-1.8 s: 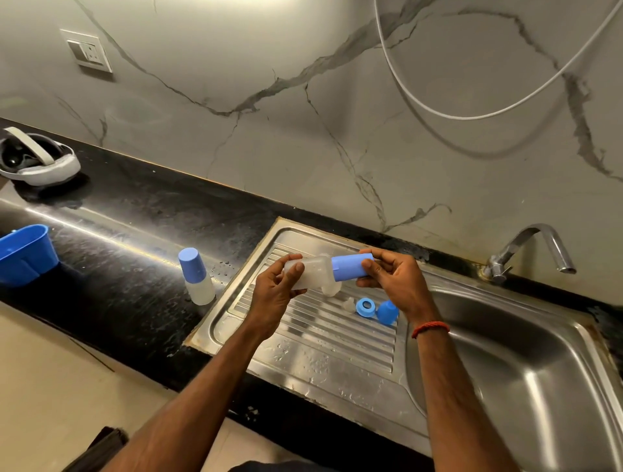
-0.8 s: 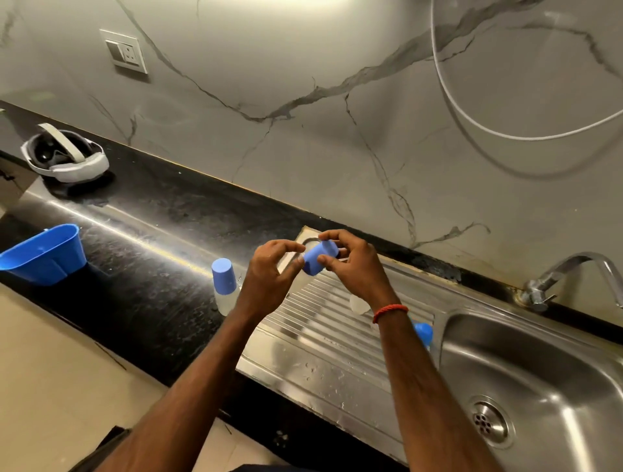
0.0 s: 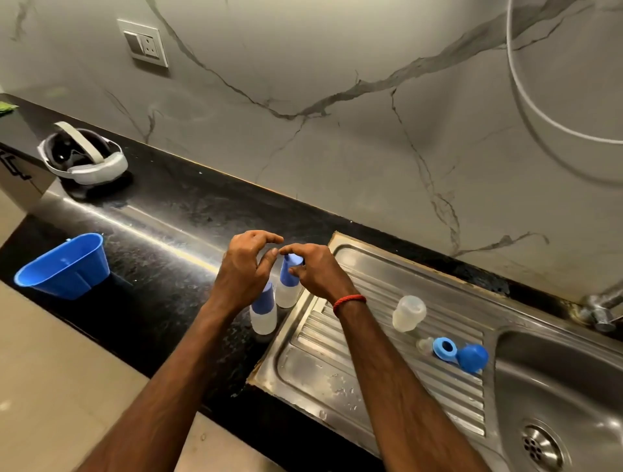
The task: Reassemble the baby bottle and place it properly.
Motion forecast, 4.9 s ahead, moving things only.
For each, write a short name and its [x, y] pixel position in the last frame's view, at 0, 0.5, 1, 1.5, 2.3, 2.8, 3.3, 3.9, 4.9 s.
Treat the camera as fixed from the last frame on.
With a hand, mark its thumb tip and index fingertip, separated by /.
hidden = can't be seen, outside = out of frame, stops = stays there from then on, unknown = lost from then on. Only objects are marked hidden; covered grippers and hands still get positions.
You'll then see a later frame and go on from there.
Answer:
clear bottle nipple: [424, 346] [424, 346] [424, 346] [424, 346] [426, 344] [421, 332] [412, 338] [400, 334] hidden
blue bottle collar ring: [445, 348] [445, 348] [445, 348] [445, 348] [445, 348] [445, 348] [445, 346] [429, 338] [424, 325]
left hand: [273, 250]/[275, 240] [280, 253]/[277, 243] [281, 255]/[278, 239] [367, 264]/[367, 254] [430, 327]/[435, 317] [419, 332]/[415, 333] [412, 336]/[412, 341] [396, 329]/[400, 335] [440, 337]/[434, 315]
right hand: [288, 269]/[284, 251] [284, 275]/[283, 241] [289, 287]/[295, 241] [383, 278]/[388, 256] [436, 343]/[429, 334] [436, 338]/[436, 328] [444, 346]/[437, 323] [433, 347]/[430, 328] [436, 336]/[444, 331]

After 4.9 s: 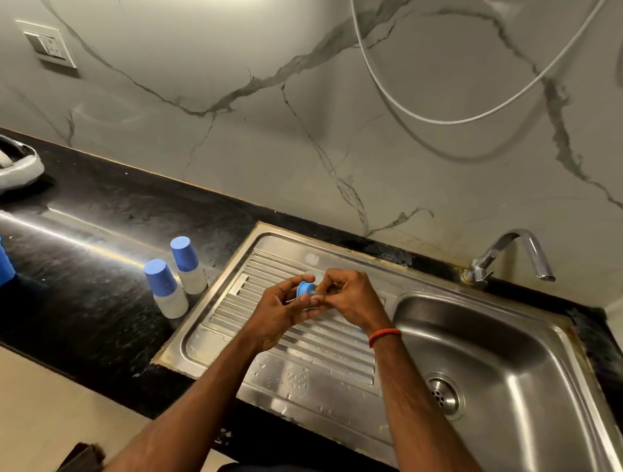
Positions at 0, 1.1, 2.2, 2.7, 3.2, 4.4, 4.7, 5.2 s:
clear baby bottle body: [313, 274] [313, 274] [313, 274] [313, 274] [314, 286] [325, 271] [324, 277] [320, 287]
clear bottle nipple: hidden [325, 301] [331, 298] [342, 296] [358, 274] [370, 275] [369, 282] hidden
blue bottle collar ring: [306, 290] [315, 304] [318, 301] [328, 297] [343, 275] [353, 274] [352, 280] [348, 297]
left hand: [310, 296]/[314, 280] [320, 304]/[323, 292] [313, 299]/[318, 286] [319, 284]/[332, 295] [313, 263]/[311, 259] [312, 260]/[317, 256] [311, 268]/[317, 262] [312, 287]/[311, 267]
right hand: [310, 297]/[318, 292] [328, 297]/[337, 298] [329, 301]/[333, 287] [331, 309]/[329, 281] [344, 286]/[349, 266] [352, 288]/[355, 260] [351, 295]/[352, 268] [355, 278]/[352, 302]

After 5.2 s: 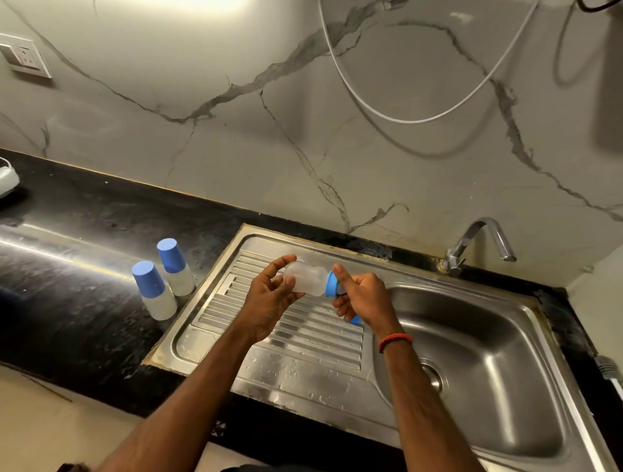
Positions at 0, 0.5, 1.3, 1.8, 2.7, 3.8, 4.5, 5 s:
clear baby bottle body: [306, 278] [305, 285] [312, 285] [315, 286] [276, 295] [285, 282] [277, 272] [262, 269]
clear bottle nipple: hidden hidden [353, 289] [355, 298] [312, 295] hidden hidden hidden
blue bottle collar ring: [332, 285] [331, 289] [339, 287] [343, 292] [300, 295] [306, 281] hidden hidden
bright blue dome cap: [355, 320] [355, 320] [355, 320] [354, 316] [351, 310] [321, 282] [312, 274] [297, 266]
left hand: [298, 276]/[296, 259] [299, 286]/[295, 265] [302, 286]/[300, 266] [317, 286]/[307, 265] [272, 292]/[264, 277] [280, 276]/[275, 269] [274, 275]/[265, 258] [258, 268]/[248, 256]
right hand: [337, 266]/[337, 290] [333, 281]/[332, 283] [331, 304]/[341, 273] [335, 300]/[344, 283] [345, 328]/[342, 302] [323, 293]/[323, 270] [312, 270]/[316, 265] [295, 257]/[297, 253]

